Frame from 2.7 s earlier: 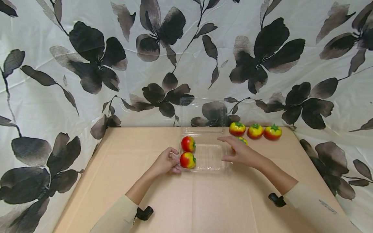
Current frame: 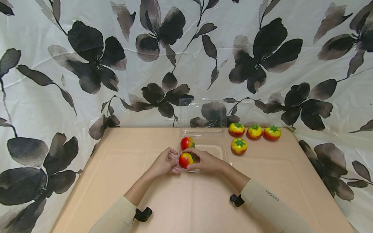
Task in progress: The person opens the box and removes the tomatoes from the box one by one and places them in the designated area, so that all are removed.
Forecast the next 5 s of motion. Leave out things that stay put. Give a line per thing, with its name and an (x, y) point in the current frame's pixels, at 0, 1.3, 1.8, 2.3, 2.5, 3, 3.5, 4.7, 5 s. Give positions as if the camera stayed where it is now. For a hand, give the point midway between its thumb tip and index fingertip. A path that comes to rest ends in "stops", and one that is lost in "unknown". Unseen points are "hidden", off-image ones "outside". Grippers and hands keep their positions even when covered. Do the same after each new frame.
red and yellow tomato: (186, 160) (194, 160) (200, 159) (211, 155) (217, 153) (232, 148) (243, 147) (260, 147) (260, 147)
right hand: (183, 162) (189, 161) (195, 160) (207, 156) (212, 154) (227, 149) (239, 147) (255, 148) (255, 148)

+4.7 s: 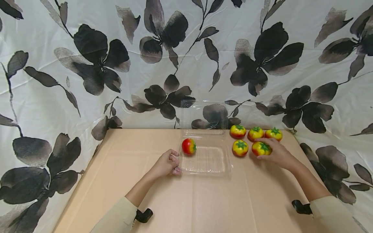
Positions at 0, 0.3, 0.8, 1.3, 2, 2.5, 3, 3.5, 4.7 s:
right hand: (256, 150) (256, 150) (256, 150) (255, 150) (252, 152) (254, 153) (254, 151) (254, 150) (242, 143)

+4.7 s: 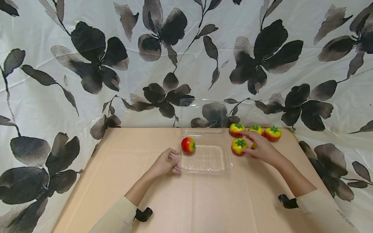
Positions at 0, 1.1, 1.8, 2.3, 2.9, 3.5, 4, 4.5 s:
right hand: (241, 142) (203, 144) (191, 144) (188, 143) (184, 144) (184, 146) (186, 146) (190, 145)

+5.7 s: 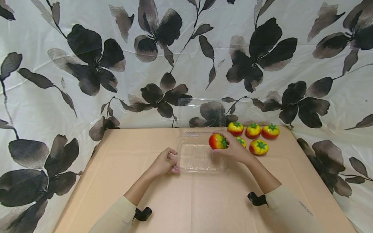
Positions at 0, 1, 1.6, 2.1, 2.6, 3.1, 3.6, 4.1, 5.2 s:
red and yellow tomato: (218, 142) (254, 136) (271, 136) (276, 139) (279, 141) (277, 144) stops
right hand: (213, 142) (249, 135) (265, 135) (269, 138) (275, 140) (274, 144) stops

